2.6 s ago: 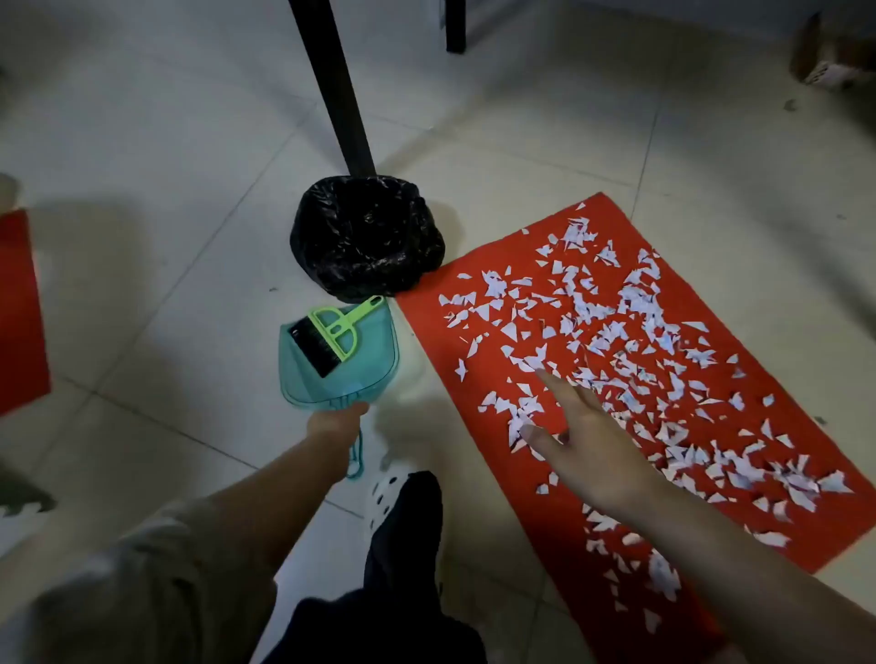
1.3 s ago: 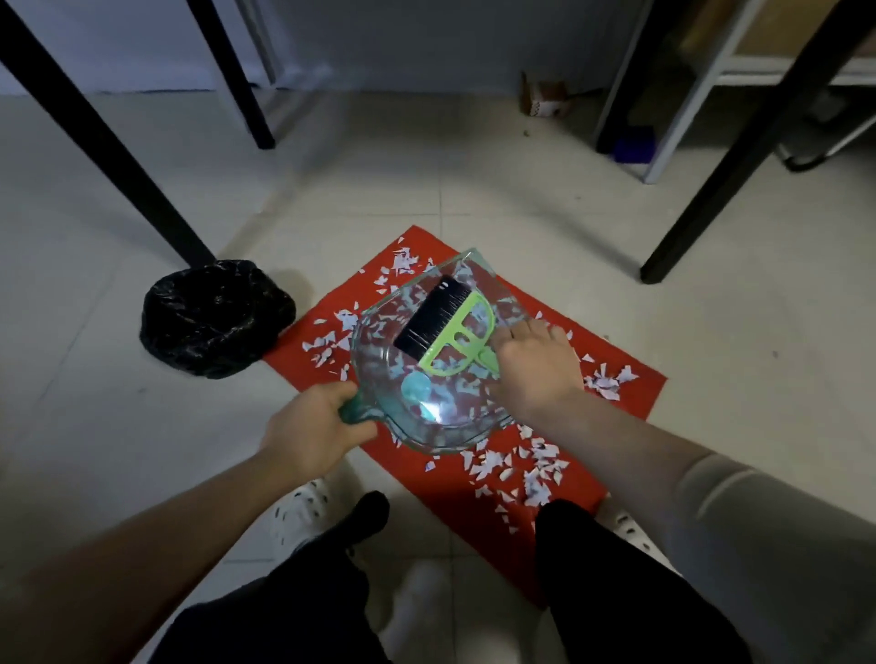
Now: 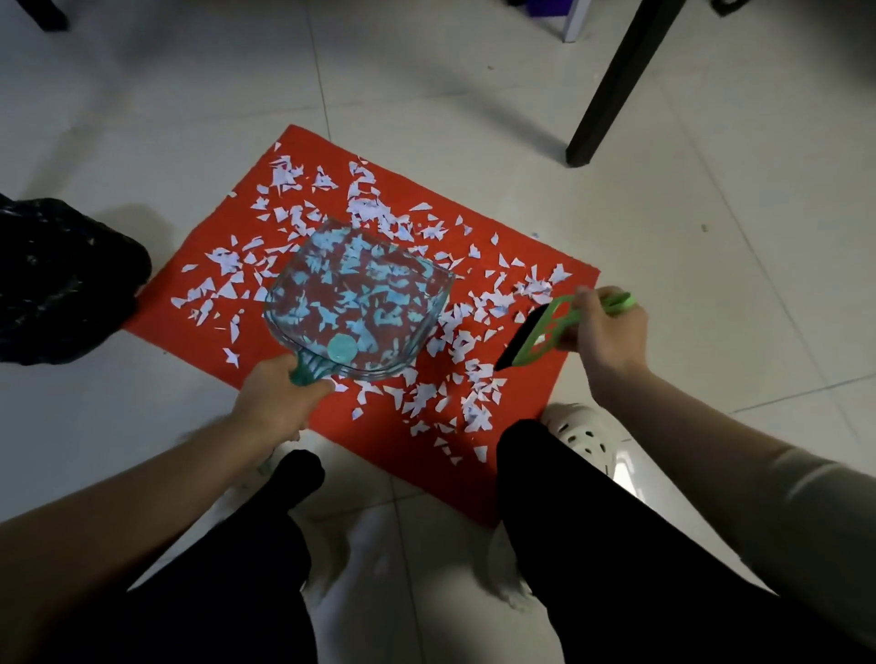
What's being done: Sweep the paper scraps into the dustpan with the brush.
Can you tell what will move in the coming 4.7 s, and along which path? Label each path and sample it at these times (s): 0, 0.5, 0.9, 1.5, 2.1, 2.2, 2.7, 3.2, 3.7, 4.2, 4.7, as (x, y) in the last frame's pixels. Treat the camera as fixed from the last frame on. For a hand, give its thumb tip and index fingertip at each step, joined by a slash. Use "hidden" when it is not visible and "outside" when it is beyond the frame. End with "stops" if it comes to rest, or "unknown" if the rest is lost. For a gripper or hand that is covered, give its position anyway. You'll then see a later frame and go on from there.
translucent teal dustpan: (356, 304) (382, 302) (381, 306) (372, 315) (372, 319) (372, 320) (377, 322) (376, 317) (382, 315) (377, 310) (367, 305)
green hand brush: (545, 329) (525, 413) (501, 431) (509, 403) (499, 380) (489, 376) (491, 371) (511, 351) (545, 347) (535, 332) (523, 327)
white paper scraps: (383, 294) (383, 294) (383, 294) (392, 308) stops
left hand: (333, 379)/(321, 385) (358, 380)/(348, 388) (363, 386)/(355, 391) (356, 391)/(350, 398) (355, 397)/(347, 408) (355, 398)/(344, 410) (360, 397)/(352, 408) (361, 396)/(354, 408) (368, 392)/(360, 405) (366, 384)/(357, 397) (359, 380)/(353, 383)
right hand: (582, 290)/(572, 304) (509, 393)/(521, 401) (489, 408)/(493, 415) (504, 382)/(503, 400) (502, 364)/(490, 376) (500, 359)/(485, 368) (501, 354)/(487, 358) (525, 328)/(517, 337) (547, 323)/(547, 323) (542, 311)/(532, 322) (538, 310)/(526, 309)

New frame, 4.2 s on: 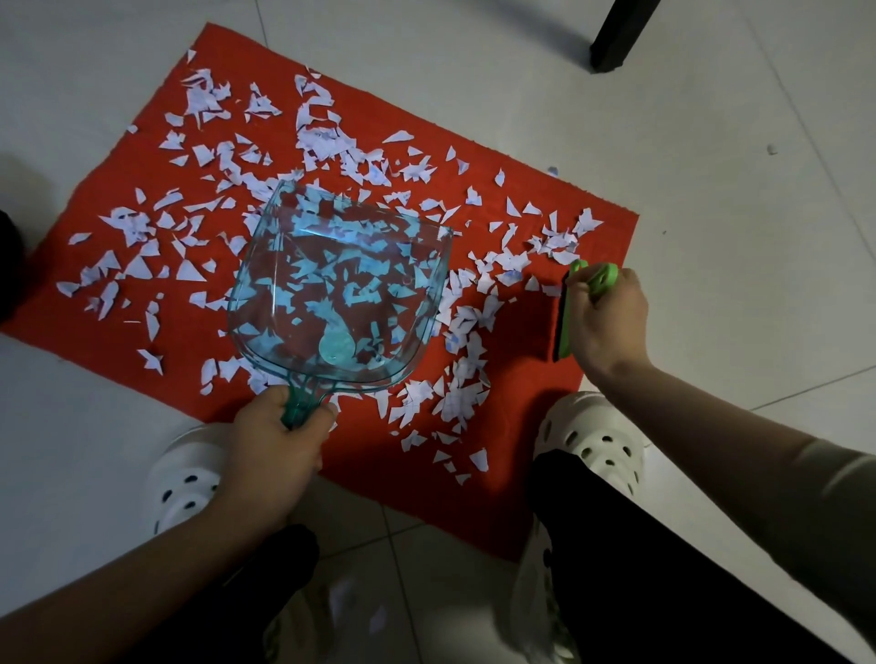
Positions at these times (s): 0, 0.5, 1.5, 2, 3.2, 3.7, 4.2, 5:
translucent teal dustpan: (341, 290) (325, 284) (325, 296) (317, 299) (367, 256) stops
green hand brush: (569, 307) (551, 300) (504, 305) (497, 313) (589, 266) (585, 266) (557, 268) (624, 237)
white paper scraps: (370, 282) (369, 279) (369, 282) (368, 284) (378, 264) stops
left hand: (332, 400)/(321, 420) (322, 395)/(313, 401) (323, 406)/(317, 420) (317, 406)/(310, 420) (364, 357)/(357, 371) stops
right hand: (581, 278)/(563, 293) (572, 275)/(555, 274) (526, 277)/(506, 277) (517, 288)/(497, 292) (606, 235)/(593, 252) (596, 234)/(587, 255) (565, 235)/(554, 256) (654, 207)/(641, 218)

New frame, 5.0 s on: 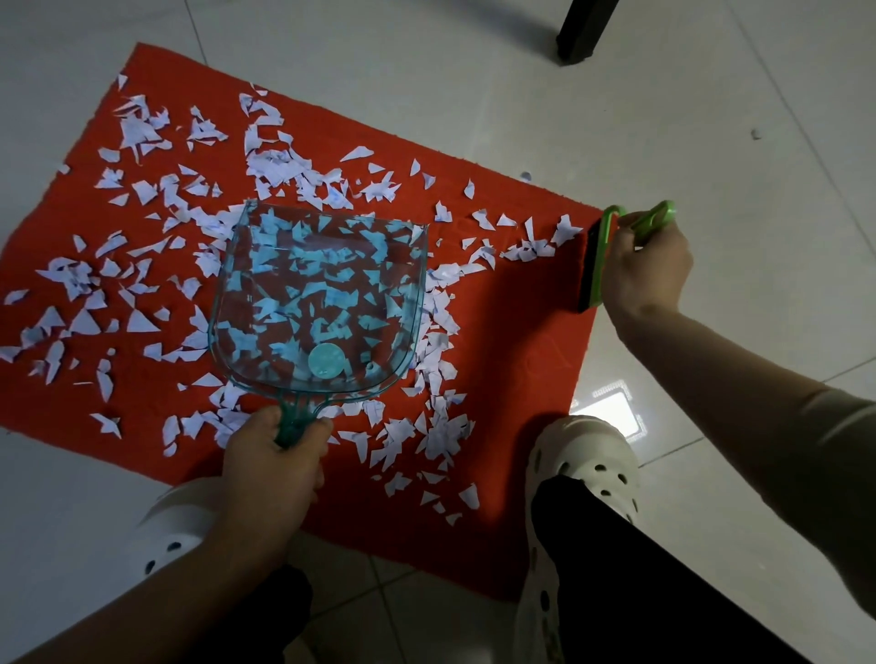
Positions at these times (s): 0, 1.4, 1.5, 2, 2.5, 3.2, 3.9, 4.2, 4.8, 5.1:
translucent teal dustpan: (319, 301) (307, 300) (307, 301) (310, 300) (310, 295) (295, 280) (279, 281) (278, 283) (265, 290) (251, 296)
green hand brush: (605, 252) (506, 248) (519, 243) (525, 260) (518, 249) (501, 188) (506, 187) (457, 216) (431, 244) (495, 227)
left hand: (327, 415)/(319, 435) (317, 411)/(311, 432) (317, 411)/(310, 432) (319, 410)/(314, 432) (319, 405)/(313, 424) (307, 385)/(302, 404) (296, 385)/(294, 405) (295, 388)/(290, 408) (282, 396)/(278, 420) (272, 403)/(268, 428)
right hand: (634, 219)/(622, 230) (527, 217)/(518, 226) (545, 210)/(532, 219) (556, 223)/(545, 242) (546, 217)/(531, 223) (522, 176)/(509, 174) (531, 179)/(515, 172) (479, 208)/(465, 206) (457, 221)/(437, 221) (514, 220)/(501, 213)

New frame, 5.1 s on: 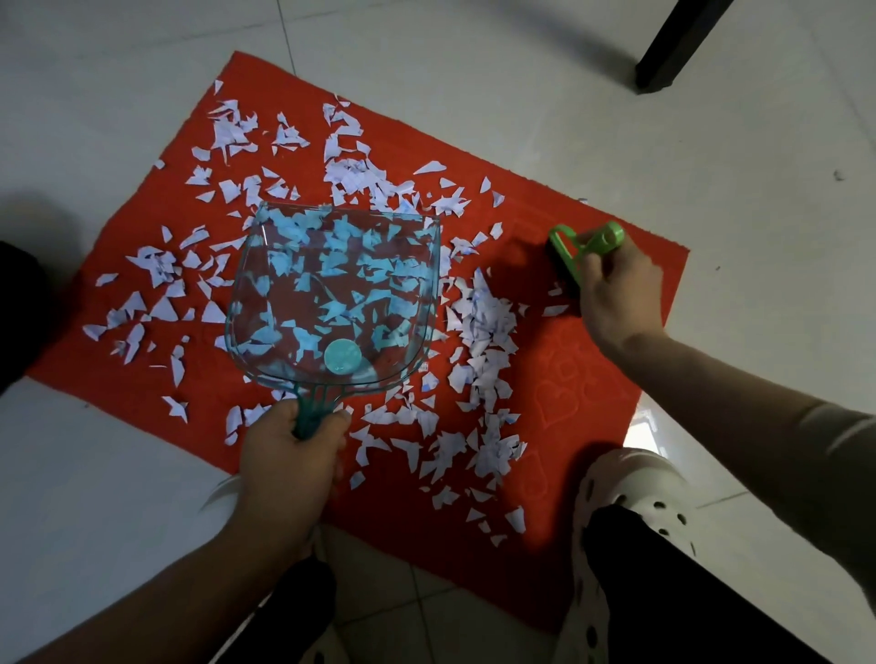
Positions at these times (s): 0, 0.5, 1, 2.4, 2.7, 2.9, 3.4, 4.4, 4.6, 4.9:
translucent teal dustpan: (334, 301) (324, 309) (308, 329) (315, 376) (320, 381) (317, 382) (308, 381) (302, 378) (300, 379) (289, 379)
green hand brush: (572, 252) (576, 276) (553, 294) (505, 468) (498, 552) (490, 539) (486, 531) (465, 481) (462, 453) (440, 472)
white paper scraps: (394, 309) (393, 310) (390, 316) (377, 345) (378, 337) (378, 333) (375, 334) (373, 332) stops
left hand: (343, 407)/(340, 431) (333, 416)/(329, 445) (315, 440)/(309, 467) (319, 481)/(312, 516) (325, 483)/(322, 514) (323, 485)/(318, 517) (317, 485)/(312, 517) (314, 483)/(309, 514) (312, 484)/(306, 519) (303, 484)/(301, 513)
right hand: (594, 247)/(579, 239) (606, 264)/(587, 254) (586, 274)/(563, 263) (524, 448)/(515, 441) (501, 536)/(482, 529) (494, 521)/(475, 517) (498, 519)/(477, 516) (480, 477)/(459, 470) (476, 445)/(456, 438) (458, 464)/(436, 457)

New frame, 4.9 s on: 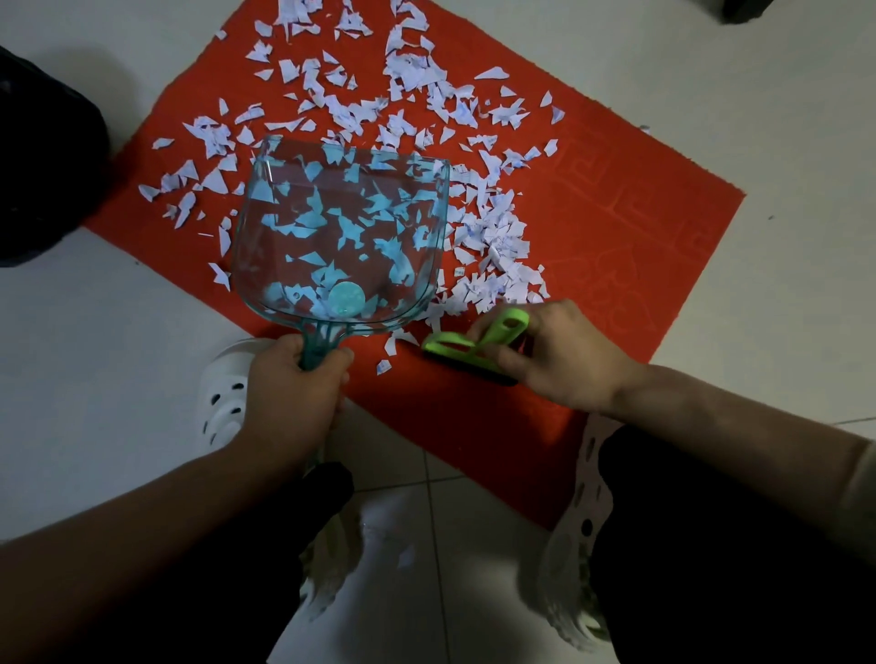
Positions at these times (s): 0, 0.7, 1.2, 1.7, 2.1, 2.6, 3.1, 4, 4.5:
translucent teal dustpan: (342, 238) (323, 236) (303, 231) (295, 232) (299, 234) (316, 233) (329, 237) (342, 243) (338, 243)
green hand brush: (472, 352) (445, 350) (407, 382) (410, 357) (446, 301) (467, 296) (479, 297) (550, 364) (537, 352)
white paper scraps: (422, 203) (418, 200) (412, 199) (408, 200) (405, 195) (414, 189) (420, 190) (436, 198) (434, 199)
left hand: (343, 341)/(339, 365) (330, 337)/(330, 358) (320, 334)/(319, 351) (314, 339)/(316, 358) (317, 337)/(318, 357) (329, 337)/(329, 360) (339, 341)/(337, 364) (349, 343)/(347, 369) (345, 342)/(345, 367)
right hand: (490, 347)/(470, 337) (455, 342)/(448, 340) (421, 380)/(411, 376) (420, 351)/(411, 345) (458, 296)/(450, 291) (481, 292)/(467, 286) (495, 297)/(478, 290) (568, 356)/(545, 360) (563, 338)/(535, 348)

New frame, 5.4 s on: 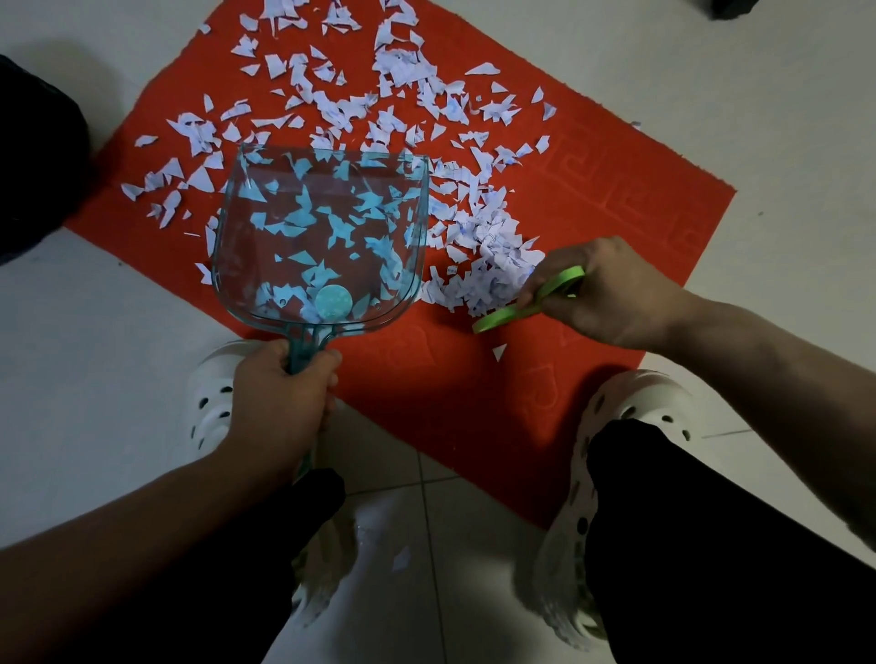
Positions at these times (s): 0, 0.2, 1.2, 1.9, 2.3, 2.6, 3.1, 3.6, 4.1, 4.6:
translucent teal dustpan: (322, 242) (324, 242) (323, 244) (323, 242) (318, 241) (307, 228) (259, 220) (90, 174) (219, 119) (382, 109)
green hand brush: (520, 308) (527, 360) (516, 342) (529, 313) (516, 296) (502, 287) (460, 273) (388, 162) (551, 123) (607, 151)
white paper scraps: (422, 194) (423, 196) (423, 196) (423, 195) (423, 195) (417, 194) (398, 211) stops
left hand: (331, 343)/(332, 369) (333, 344)/(333, 370) (333, 345)/(333, 371) (332, 343)/(332, 369) (331, 342)/(331, 367) (323, 335)/(324, 361) (283, 337)/(280, 359) (150, 314)/(136, 339) (246, 256)/(239, 279) (379, 223)/(378, 249)
right hand: (544, 304)/(517, 306) (542, 347)/(520, 358) (541, 330)/(515, 335) (557, 307)/(527, 312) (545, 292)/(514, 294) (539, 275)/(508, 278) (485, 246)/(460, 255) (343, 72)/(369, 107) (570, 49)/(548, 71) (631, 124)/(619, 122)

